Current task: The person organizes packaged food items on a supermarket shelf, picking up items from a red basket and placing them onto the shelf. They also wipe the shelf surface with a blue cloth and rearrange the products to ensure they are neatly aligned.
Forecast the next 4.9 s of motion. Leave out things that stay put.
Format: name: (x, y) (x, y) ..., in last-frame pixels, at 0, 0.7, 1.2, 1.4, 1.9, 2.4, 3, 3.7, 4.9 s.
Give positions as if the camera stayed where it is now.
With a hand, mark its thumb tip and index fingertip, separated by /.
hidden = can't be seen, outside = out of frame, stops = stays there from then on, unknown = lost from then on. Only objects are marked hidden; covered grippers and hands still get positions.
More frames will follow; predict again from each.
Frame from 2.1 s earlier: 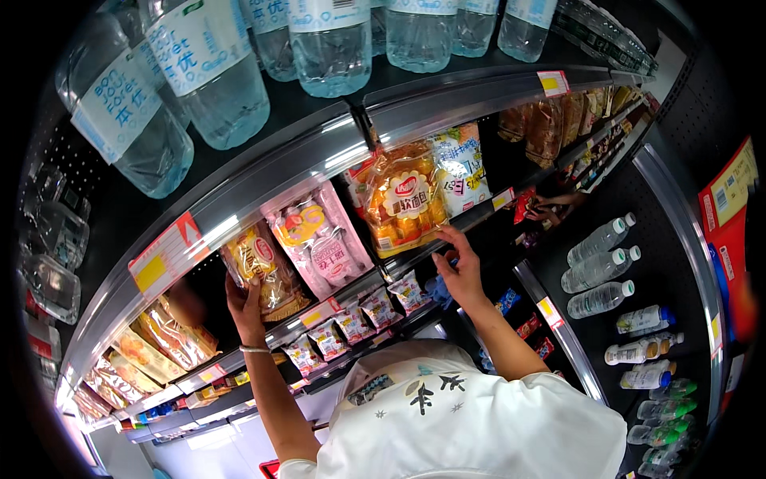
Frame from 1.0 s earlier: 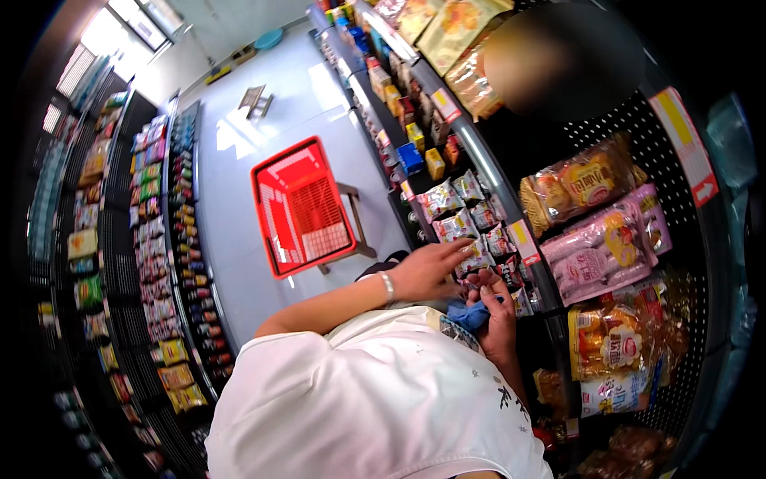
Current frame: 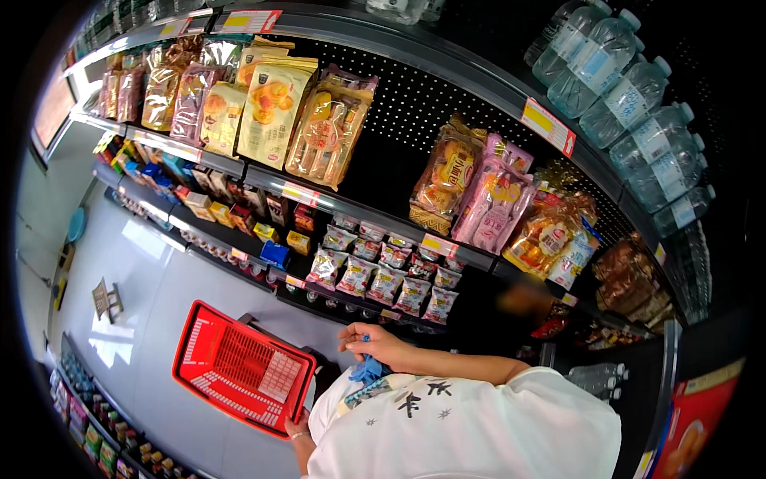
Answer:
red shopping basket: (245, 366) (241, 363) (241, 367) (242, 366) (242, 368) (242, 368) (243, 365) (263, 356) (209, 312)
brown wooden stool: (266, 328) (266, 328) (266, 328) (266, 328) (266, 328) (266, 328) (266, 328) (280, 352) (236, 313)
blue cloth: (367, 370) (372, 271) (376, 209) (375, 208) (376, 208) (379, 229) (216, 285) (231, 315) hidden
left hand: (289, 409)/(294, 403) (290, 425)/(297, 418) (296, 430)/(302, 421) (295, 431)/(305, 421) (296, 458)/(311, 454) (299, 446)/(310, 440) (312, 418)/(309, 409) (321, 398)/(322, 388) (291, 381)/(294, 372)
right hand: (348, 348)/(339, 338) (358, 200)/(372, 177) (353, 202)/(361, 184) (354, 201)/(361, 183) (354, 201)/(362, 183) (361, 210)/(363, 205) (195, 274)/(189, 279) (223, 327)/(228, 328) (174, 239)/(180, 235)

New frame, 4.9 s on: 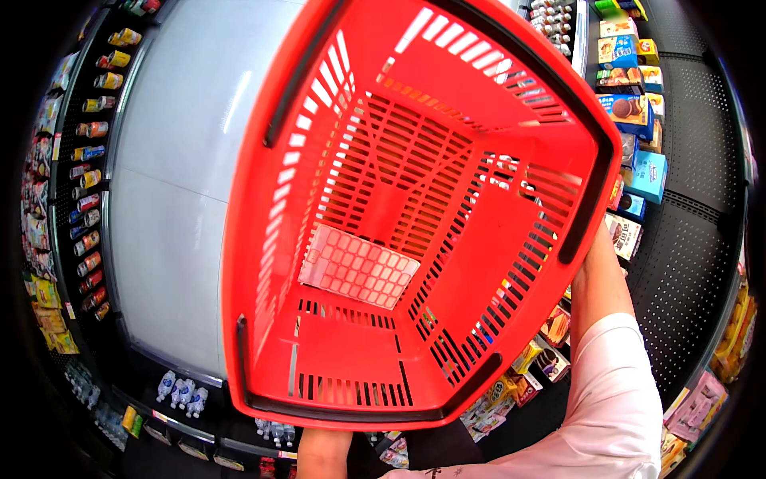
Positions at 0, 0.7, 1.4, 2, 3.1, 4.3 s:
red shopping basket: (401, 216) (425, 187) (496, 206) (487, 191) (494, 216) (494, 216)
brown wooden stool: (383, 192) (362, 181) stops
left hand: (304, 379)/(315, 369) (222, 315)/(239, 299) (259, 204)/(263, 189) (273, 203)/(259, 194) (354, 258)/(349, 235) outside
right hand: (543, 146)/(544, 153) (561, 171)/(538, 168) (511, 262)/(523, 243) (504, 252)/(513, 247) (372, 426)/(372, 414) outside

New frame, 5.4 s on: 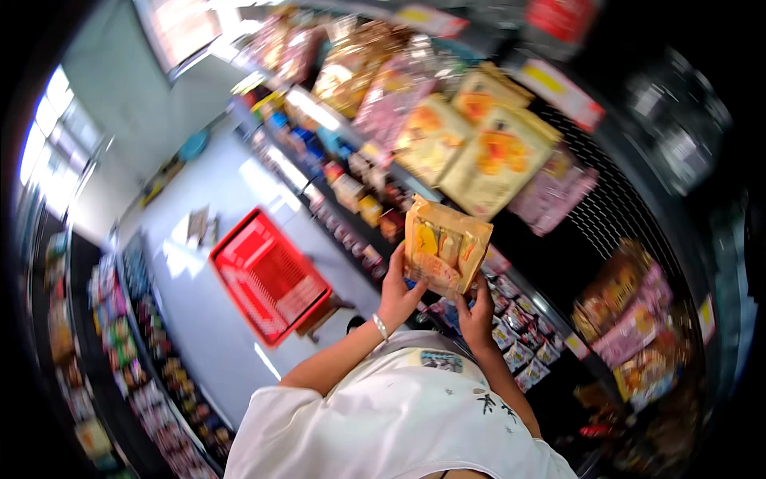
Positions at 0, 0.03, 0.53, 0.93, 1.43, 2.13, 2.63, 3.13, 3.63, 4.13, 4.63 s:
blue cloth: (452, 311) (444, 313) (396, 309) (362, 305) (325, 300) (453, 274) (514, 264) (506, 259) (510, 271) (413, 290) (328, 312)
orange pack of bread rolls: (445, 248) (435, 250) (298, 295) (288, 298) stops
pink snack pack: (553, 192) (553, 192) (553, 192) (553, 192) (553, 192) (553, 192) (553, 192) (559, 209) (564, 225) (389, 208) (260, 274)
left hand: (422, 279)/(406, 247) (416, 282)/(398, 250) (297, 312)/(293, 302) (275, 312)/(274, 305) (288, 298)/(293, 293) (437, 274)/(444, 258) (521, 226)/(515, 190) (511, 213)/(508, 199) (519, 246)/(532, 208) (389, 258)/(369, 219) (280, 302)/(266, 287)
right hand: (452, 295)/(469, 270) (447, 295)/(462, 270) (322, 297)/(315, 276) (295, 293)/(290, 277) (311, 275)/(307, 270) (468, 252)/(471, 237) (533, 249)/(550, 228) (527, 235)/(538, 228) (531, 258)/(555, 251) (428, 269)/(442, 242) (309, 291)/(303, 271)

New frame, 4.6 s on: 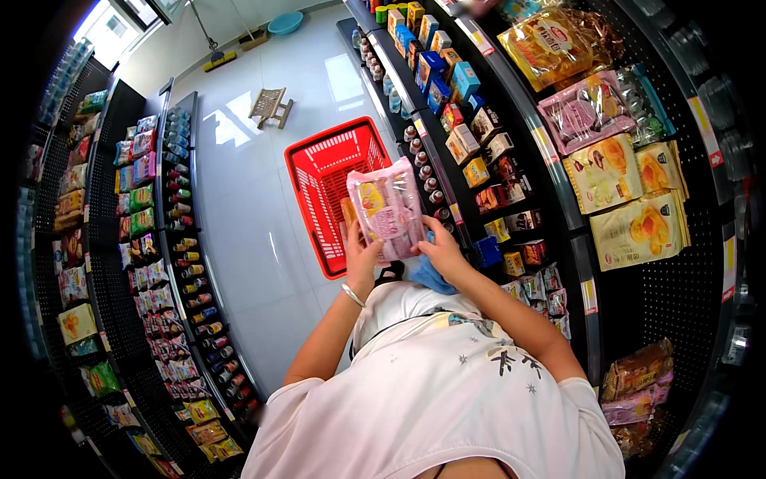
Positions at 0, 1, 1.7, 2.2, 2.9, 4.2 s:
blue cloth: (431, 274) (436, 267) (574, 277) (566, 258) (570, 293) (388, 254)
large pale yellow pastry pouches: (639, 231) (639, 231) (639, 231) (639, 223) (640, 254) (368, 207)
left hand: (381, 242)/(367, 215) (412, 231)/(416, 224) (571, 216)/(584, 188) (587, 219)/(603, 194) (592, 258)/(607, 227) (358, 232)/(357, 219)
right hand: (420, 244)/(419, 217) (438, 244)/(448, 228) (595, 270)/(618, 260) (594, 243)/(612, 238) (599, 278)/(617, 281) (392, 230)/(391, 208)

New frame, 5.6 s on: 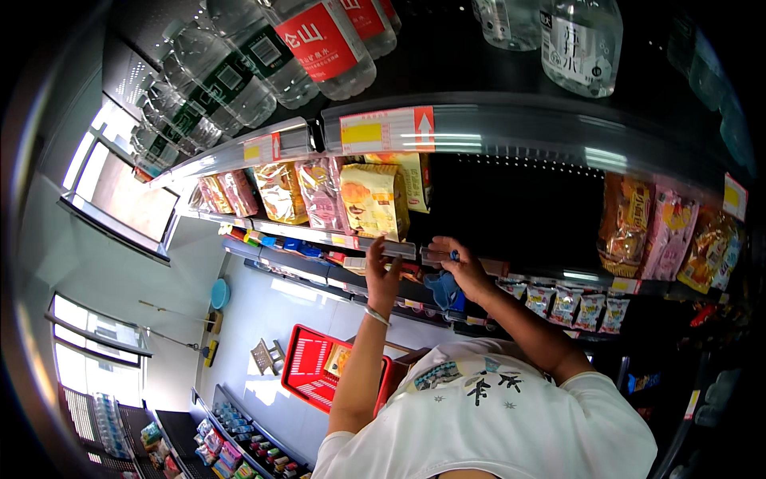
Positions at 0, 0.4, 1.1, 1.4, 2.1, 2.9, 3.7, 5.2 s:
blue cloth: (442, 289) (420, 264) (432, 269) (417, 303) (378, 367) (414, 352) (447, 248) (401, 316)
small yellow pastry pouches: (373, 201) (374, 199) (410, 204) (385, 250) (345, 369) (352, 373) stops
large pale yellow pastry pouches: (407, 177) (407, 177) (407, 177) (407, 177) (407, 177) (407, 177) (407, 177) (347, 294)
left hand: (398, 259)/(385, 236) (370, 217)/(350, 199) (394, 227)/(374, 204) (376, 280)/(344, 260) (354, 382)/(339, 382) (385, 352)/(386, 345) (394, 219)/(370, 196) (358, 336)/(325, 335)
right hand: (442, 263)/(434, 240) (417, 237)/(412, 208) (427, 244)/(426, 225) (409, 275)/(410, 258) (362, 354)/(346, 341) (405, 332)/(396, 321) (444, 219)/(444, 190) (390, 300)/(379, 283)

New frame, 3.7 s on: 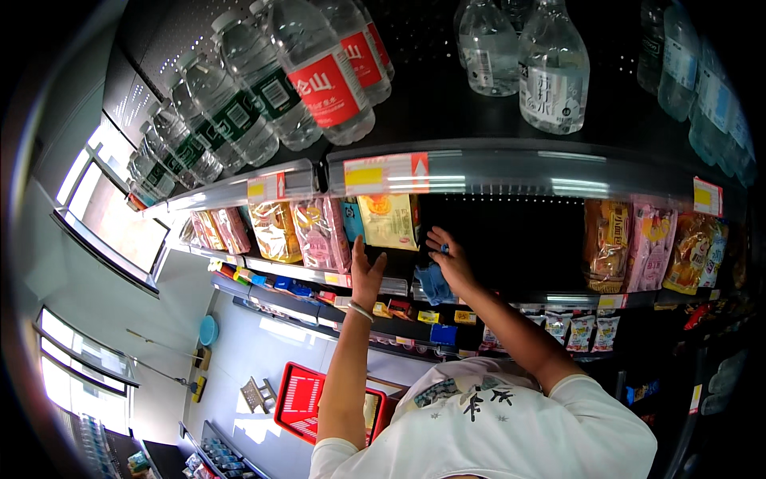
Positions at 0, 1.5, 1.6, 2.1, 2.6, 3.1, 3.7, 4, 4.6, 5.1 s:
blue cloth: (434, 284) (394, 352) (386, 371) (381, 396) (412, 378) (397, 358) (457, 325) (474, 317) (453, 323) (448, 334)
large pale yellow pastry pouches: (389, 220) (339, 332) (323, 360) (336, 409) (336, 403) stops
left hand: (383, 259)/(358, 238) (352, 373)/(320, 372) (345, 390)/(319, 393) (363, 422)/(342, 425) (361, 421)/(344, 414) (387, 364)/(386, 353) (442, 339)/(441, 312) (456, 331)/(462, 306) (449, 320)/(454, 309) (428, 337)/(431, 325)
right hand: (431, 257)/(430, 229) (382, 337)/(371, 321) (371, 355)/(355, 342) (369, 388)/(355, 384) (400, 355)/(402, 356) (407, 322)/(396, 332) (471, 311)/(462, 301) (494, 303)/(482, 294) (471, 329)/(474, 290) (478, 308)/(481, 303)

